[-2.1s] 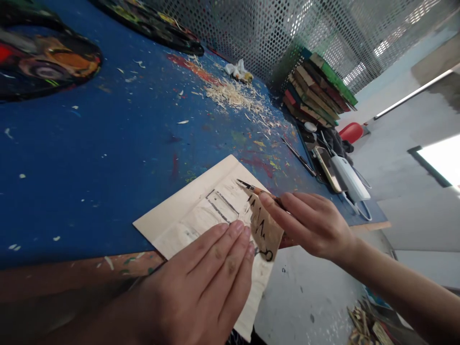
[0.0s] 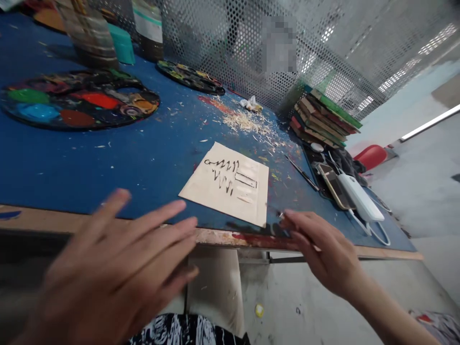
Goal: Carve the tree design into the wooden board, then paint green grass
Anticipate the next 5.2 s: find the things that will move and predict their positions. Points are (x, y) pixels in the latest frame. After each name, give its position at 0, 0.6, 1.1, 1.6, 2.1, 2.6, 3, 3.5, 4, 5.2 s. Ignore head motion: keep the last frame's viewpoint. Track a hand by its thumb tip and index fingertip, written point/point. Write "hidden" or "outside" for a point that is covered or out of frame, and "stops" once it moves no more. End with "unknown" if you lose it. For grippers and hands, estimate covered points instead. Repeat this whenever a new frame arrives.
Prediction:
wooden board with tree drawing: (230, 184) (226, 196) (222, 193) (221, 189) (221, 190) (220, 189) (220, 189) (222, 193) stops
wooden-handled carving knife: (286, 218) (268, 207) (261, 228) (259, 229) (250, 225) (258, 228) (249, 201) (269, 163) (260, 207) (248, 228)
left hand: (199, 259)/(204, 236) (230, 261)/(242, 251) (234, 250)/(241, 237) (229, 249)/(242, 239) (234, 248)/(240, 239) (233, 250)/(241, 237) (235, 248)/(239, 239) (235, 248)/(238, 239) (226, 252)/(232, 242) (213, 261)/(231, 248)
right hand: (296, 231)/(281, 214) (286, 224)/(269, 212) (281, 243)/(261, 241) (279, 248)/(258, 241) (269, 249)/(249, 232) (281, 253)/(259, 232) (240, 219)/(246, 212) (268, 163)/(266, 165) (276, 218)/(259, 207) (270, 264)/(247, 239)

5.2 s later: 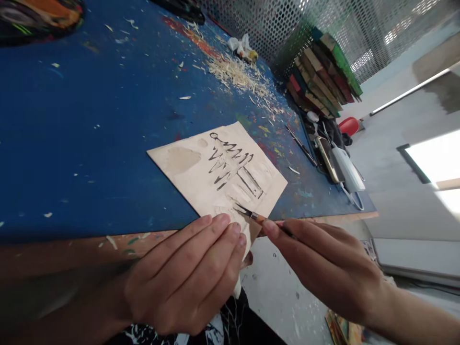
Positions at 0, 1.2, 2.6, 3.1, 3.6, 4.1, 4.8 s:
wooden board with tree drawing: (223, 177) (223, 178) (212, 216) (209, 217) (208, 214) (213, 216) hidden
wooden-handled carving knife: (262, 220) (346, 171) (268, 180) (261, 183) (251, 179) (271, 185) (265, 180)
right hand: (293, 260)/(263, 236) (322, 188)/(325, 202) (294, 191)/(268, 190) (287, 197)/(263, 193) (272, 195)/(253, 187) (290, 197)/(269, 192) (292, 193)/(264, 188)

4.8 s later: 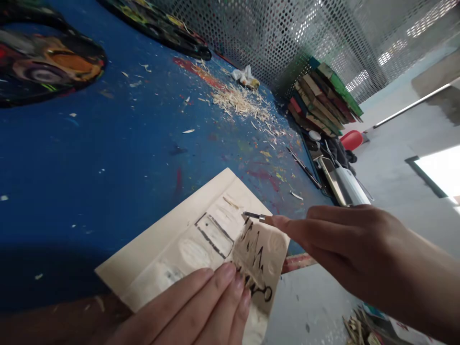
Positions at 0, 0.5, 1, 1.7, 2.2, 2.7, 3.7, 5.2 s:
wooden board with tree drawing: hidden hidden (210, 253) (221, 240) (246, 158) (235, 48) (251, 216) (270, 224)
wooden-handled carving knife: (268, 220) (242, 203) (294, 154) (276, 139) (274, 139) (294, 123) (302, 123) (289, 123)
right hand: (297, 239)/(266, 227) (278, 241)/(253, 213) (294, 167)/(289, 150) (276, 142)/(273, 131) (286, 134)/(288, 130) (292, 128)/(292, 125) (305, 125)/(297, 127) (293, 132)/(292, 137)

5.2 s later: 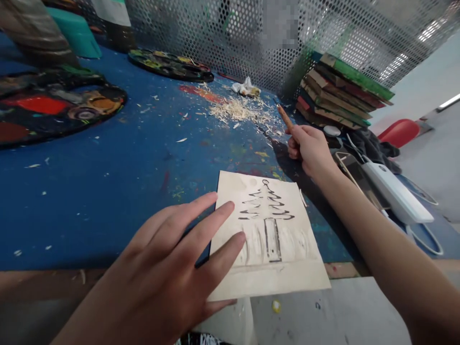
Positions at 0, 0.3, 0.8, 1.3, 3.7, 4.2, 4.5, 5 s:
wooden board with tree drawing: (264, 228) (257, 232) (242, 225) (221, 232) (214, 270) (212, 274) (210, 276) (206, 281)
wooden-handled carving knife: (285, 119) (291, 112) (230, 215) hidden hidden hidden hidden (221, 234)
left hand: (228, 282)/(244, 242) (203, 325)/(234, 301) (286, 308)/(291, 270) (241, 341)/(244, 280) outside/(209, 316) unknown
right hand: (292, 128)/(290, 134) (295, 131)/(300, 126) (271, 223)/(237, 223) unknown

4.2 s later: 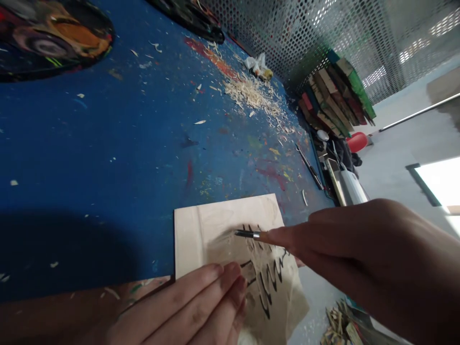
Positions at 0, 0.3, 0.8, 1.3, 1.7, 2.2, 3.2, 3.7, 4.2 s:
wooden board with tree drawing: (238, 265) (239, 268) (241, 274) (252, 296) (255, 296) (255, 292) (252, 292) (309, 189) hidden
wooden-handled carving knife: hidden hidden (264, 234) (260, 232) (257, 230) (251, 228) (286, 151) (336, 136) (368, 126)

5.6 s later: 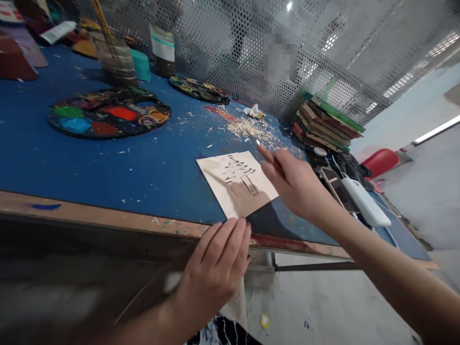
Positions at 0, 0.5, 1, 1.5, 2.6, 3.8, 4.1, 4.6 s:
wooden-handled carving knife: (266, 154) (259, 211) (258, 207) (256, 205) (257, 207) (254, 203) stops
left hand: (247, 251)/(251, 226) (253, 244)/(263, 220) (244, 245)/(252, 217) (251, 243)/(253, 220) (252, 247)/(255, 224) (250, 237)/(255, 220) stops
right hand: (261, 167)/(267, 173) (271, 224)/(262, 226) (270, 218)/(263, 219) (272, 219)/(256, 212) (275, 226)/(257, 211) (263, 219)/(255, 209) (265, 216)/(255, 210) (265, 215)/(254, 207)

